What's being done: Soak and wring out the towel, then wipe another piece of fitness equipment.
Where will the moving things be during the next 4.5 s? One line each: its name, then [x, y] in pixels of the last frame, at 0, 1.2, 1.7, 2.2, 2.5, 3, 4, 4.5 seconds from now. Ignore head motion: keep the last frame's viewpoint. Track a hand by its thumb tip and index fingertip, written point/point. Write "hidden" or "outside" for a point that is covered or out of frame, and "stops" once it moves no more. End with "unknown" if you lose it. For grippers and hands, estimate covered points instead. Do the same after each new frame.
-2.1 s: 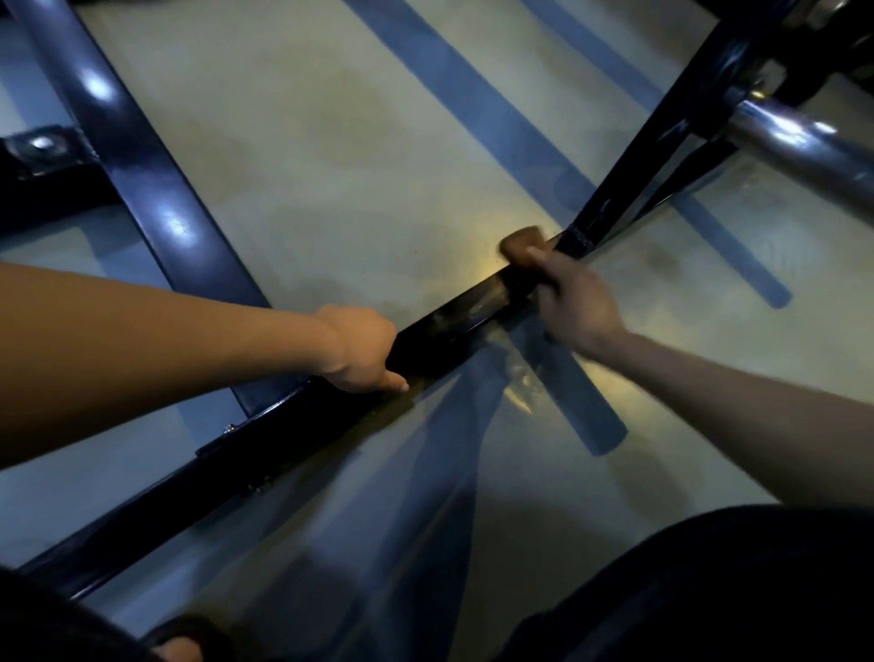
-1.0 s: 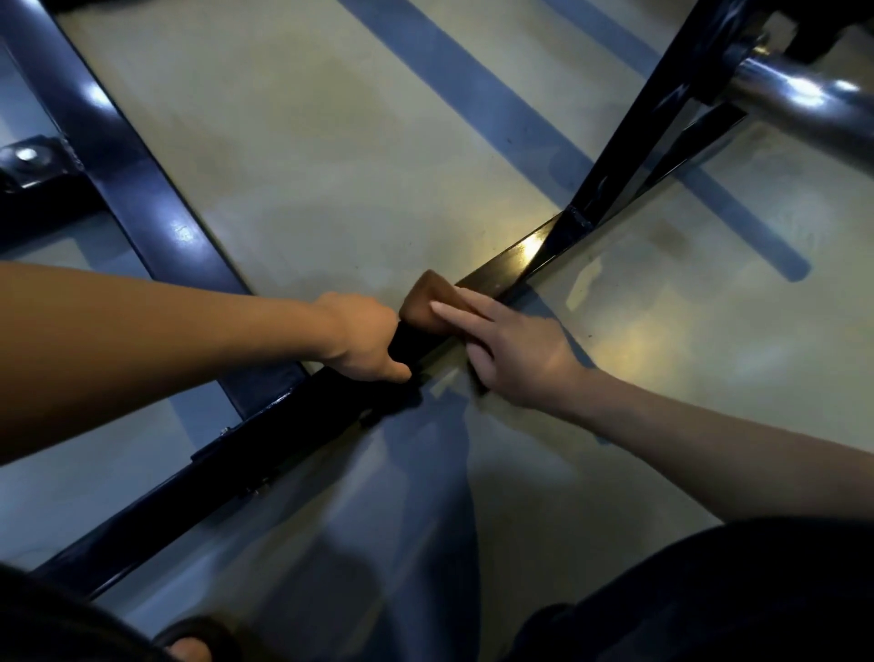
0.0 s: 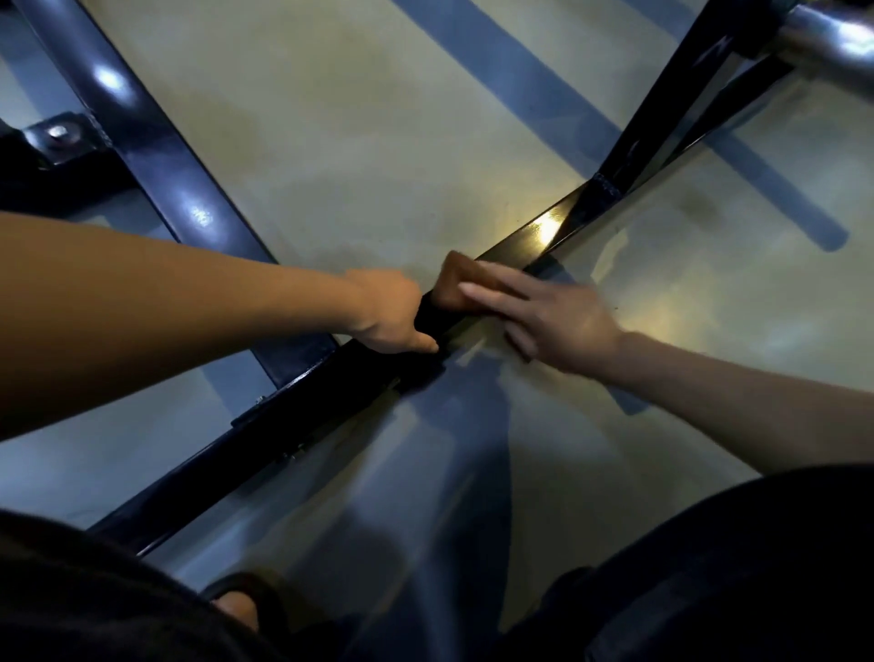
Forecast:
brown towel: [463, 283] [582, 183] [570, 189] [507, 230] [470, 205] [480, 21] [459, 55] [463, 44]
left hand: [439, 343]/[396, 319] [435, 344]/[402, 314] [433, 338]/[394, 319] [463, 172]/[462, 238] [456, 168]/[460, 183] outside [402, 13]/[418, 24] [430, 15]/[424, 32]
right hand: [506, 328]/[465, 284] [596, 225]/[589, 180] [587, 235]/[574, 190] [530, 188]/[482, 205] [492, 159]/[459, 180] outside [524, 25]/outside [515, 5]/[514, 27]

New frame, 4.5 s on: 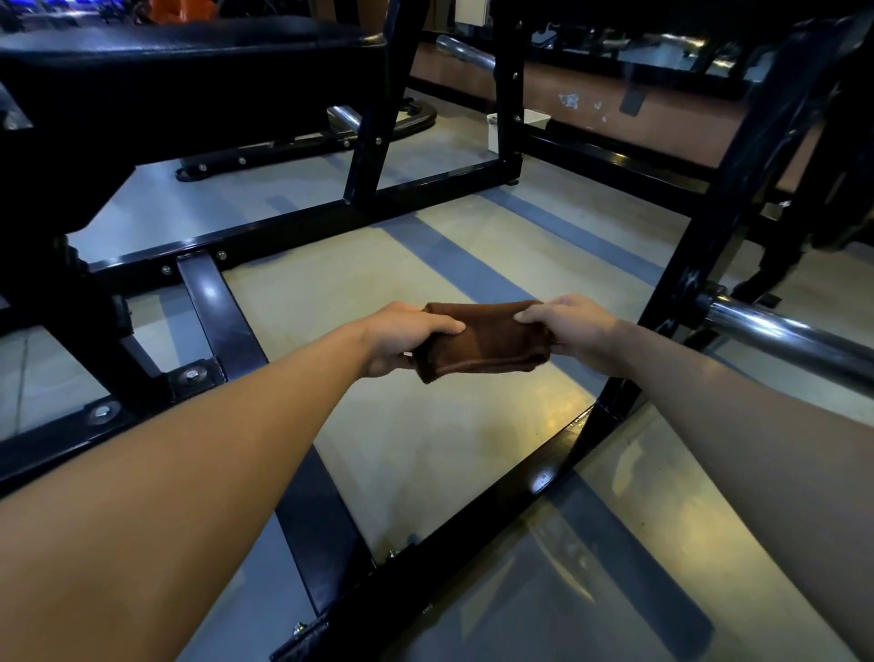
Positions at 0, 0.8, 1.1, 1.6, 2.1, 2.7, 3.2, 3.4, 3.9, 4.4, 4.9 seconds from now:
brown towel: [482, 338] [470, 341] [468, 346] [469, 352] [459, 348] [481, 366] [496, 501] [494, 519] [548, 449] [564, 423] [573, 421]
left hand: [460, 326]/[456, 330] [471, 332]/[473, 337] [472, 334]/[467, 339] [460, 292]/[466, 307] [457, 308]/[450, 315] [455, 321]/[466, 326] [483, 497]/[475, 482] [487, 518]/[479, 500] [463, 584]/[430, 555] [466, 587]/[421, 568] [470, 588]/[421, 567]
right hand: [515, 317]/[516, 328] [483, 278]/[480, 295] [488, 311]/[478, 311] [471, 310]/[450, 315] [458, 310]/[464, 327] [449, 318]/[466, 366] [484, 532]/[519, 506] [485, 537]/[484, 481] [561, 465]/[557, 424] [579, 436]/[582, 412] [589, 434]/[592, 409]

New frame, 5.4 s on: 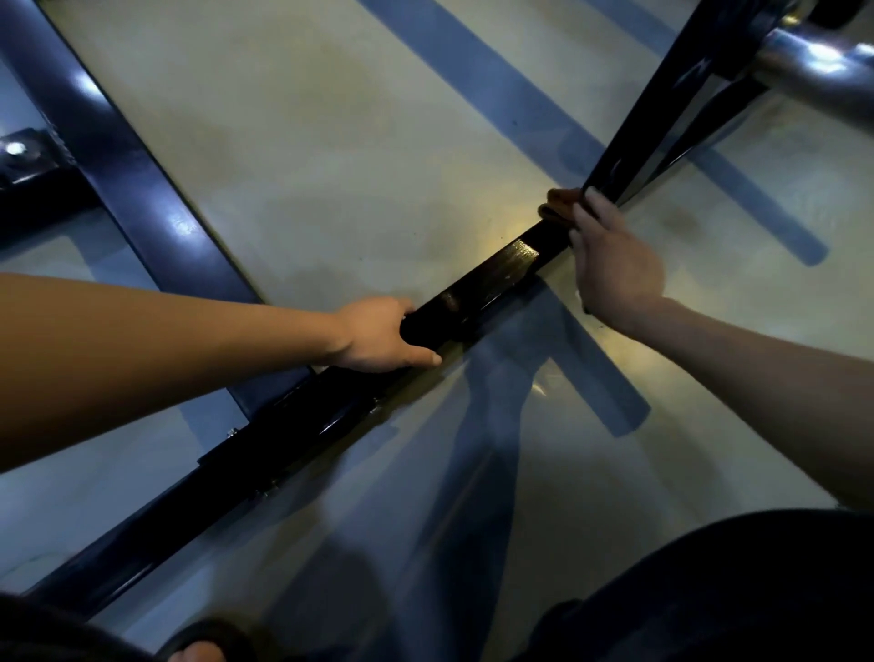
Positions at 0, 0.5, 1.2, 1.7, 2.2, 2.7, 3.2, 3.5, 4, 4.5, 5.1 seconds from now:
brown towel: [561, 209] [565, 197] [404, 324] [377, 337] [449, 285] [444, 290] [438, 302] [507, 233] [564, 205] [297, 407] [300, 405]
left hand: [441, 356]/[418, 330] [466, 333]/[428, 327] [390, 275]/[381, 304] [295, 340]/[312, 348] [288, 332]/[308, 339] [305, 329]/[320, 333] [378, 303]/[386, 322] [406, 286]/[408, 314] [448, 334]/[432, 312] [247, 387]/[233, 393] [8, 565]/[30, 617]
right hand: [573, 229]/[576, 196] [583, 214]/[575, 178] [430, 354]/[409, 306] [410, 374]/[384, 321] [471, 315]/[457, 262] [475, 321]/[448, 271] [472, 329]/[440, 284] [515, 258]/[513, 217] [574, 231]/[576, 194] [339, 439]/[312, 387] [350, 427]/[309, 389]

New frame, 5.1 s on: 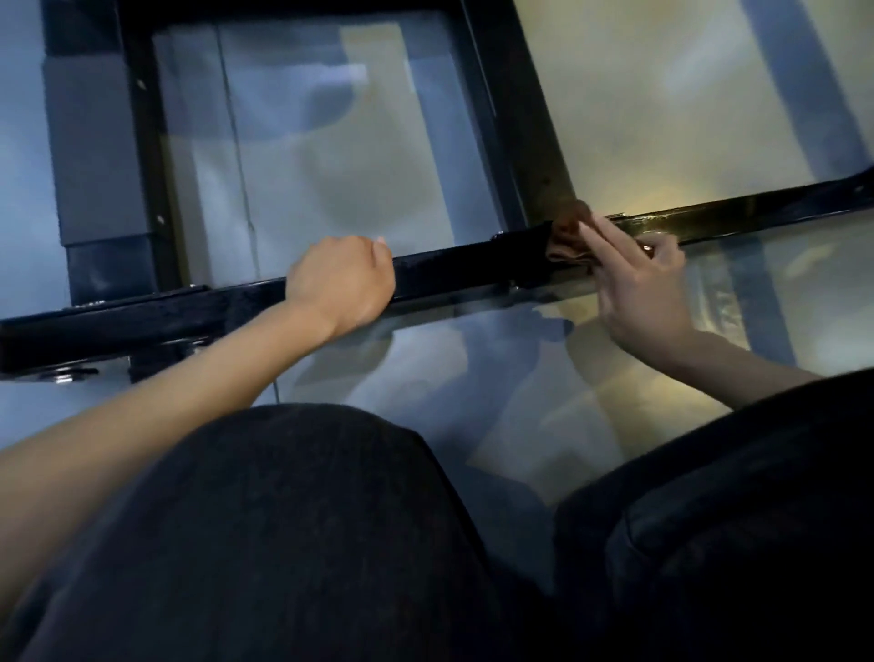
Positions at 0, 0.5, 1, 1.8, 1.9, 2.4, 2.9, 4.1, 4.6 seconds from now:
brown towel: [569, 235] [301, 286] [63, 334] [628, 222] [679, 197] [831, 151] outside outside outside
left hand: [376, 236]/[362, 281] [136, 259]/[139, 243] outside/[12, 336] [424, 144]/[437, 137] [508, 113]/[514, 111] [792, 80]/[787, 93] outside outside outside
right hand: [599, 269]/[588, 225] [339, 299]/[307, 258] [107, 351]/[42, 312] [640, 193]/[618, 186] [692, 172]/[645, 191] [867, 112]/[795, 132] outside outside outside

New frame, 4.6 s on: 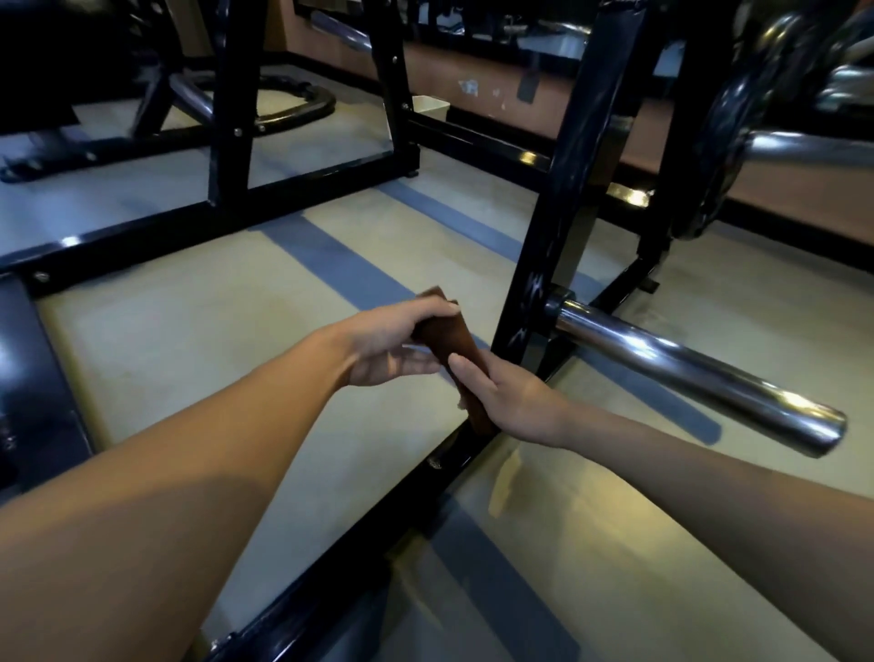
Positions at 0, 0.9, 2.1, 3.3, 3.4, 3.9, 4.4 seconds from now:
brown towel: [455, 352] [472, 352] [509, 312] [465, 419] [472, 371] [486, 322] [496, 310]
left hand: [456, 315]/[452, 329] [449, 329]/[461, 330] [447, 375]/[437, 386] [421, 529]/[403, 483] [421, 528]/[404, 480] [420, 529]/[401, 483] [418, 529]/[408, 486]
right hand: [450, 356]/[450, 370] [463, 340]/[503, 366] [548, 336]/[523, 294] [501, 431]/[468, 404] [495, 383]/[479, 353] [510, 346]/[504, 308] [523, 331]/[518, 292]

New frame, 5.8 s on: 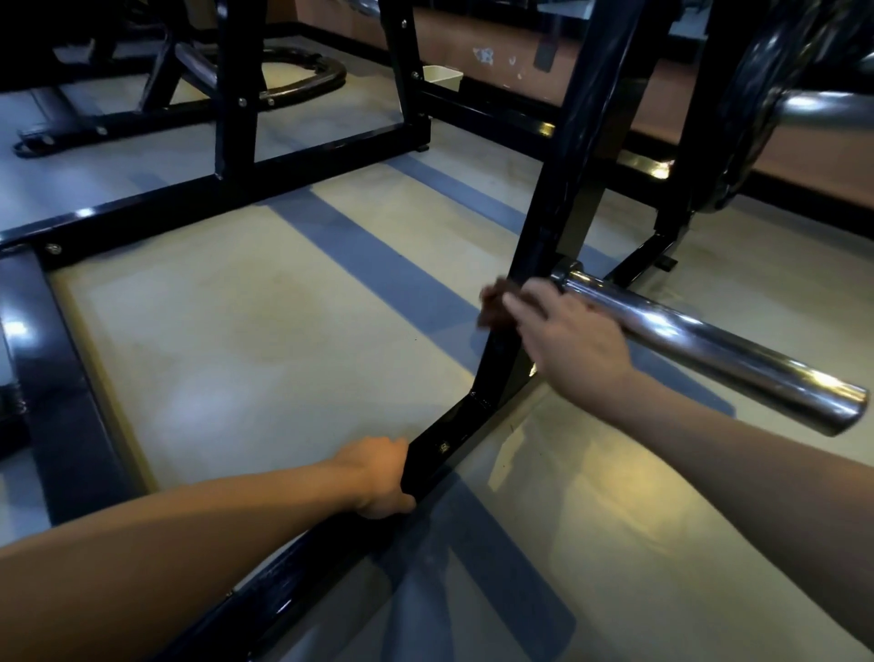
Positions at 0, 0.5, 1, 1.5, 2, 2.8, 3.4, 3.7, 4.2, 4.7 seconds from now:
brown towel: [497, 306] [486, 349] [480, 395] [467, 386] [465, 392] [492, 300] [475, 376] [476, 351] [471, 399] [474, 394]
right hand: [520, 331]/[508, 294] [513, 365]/[489, 334] [511, 399]/[474, 378] [502, 381]/[459, 363] [505, 387]/[459, 369] [525, 331]/[505, 288] [523, 381]/[477, 349] [512, 371]/[484, 339] [498, 396]/[471, 381] [514, 403]/[475, 382]

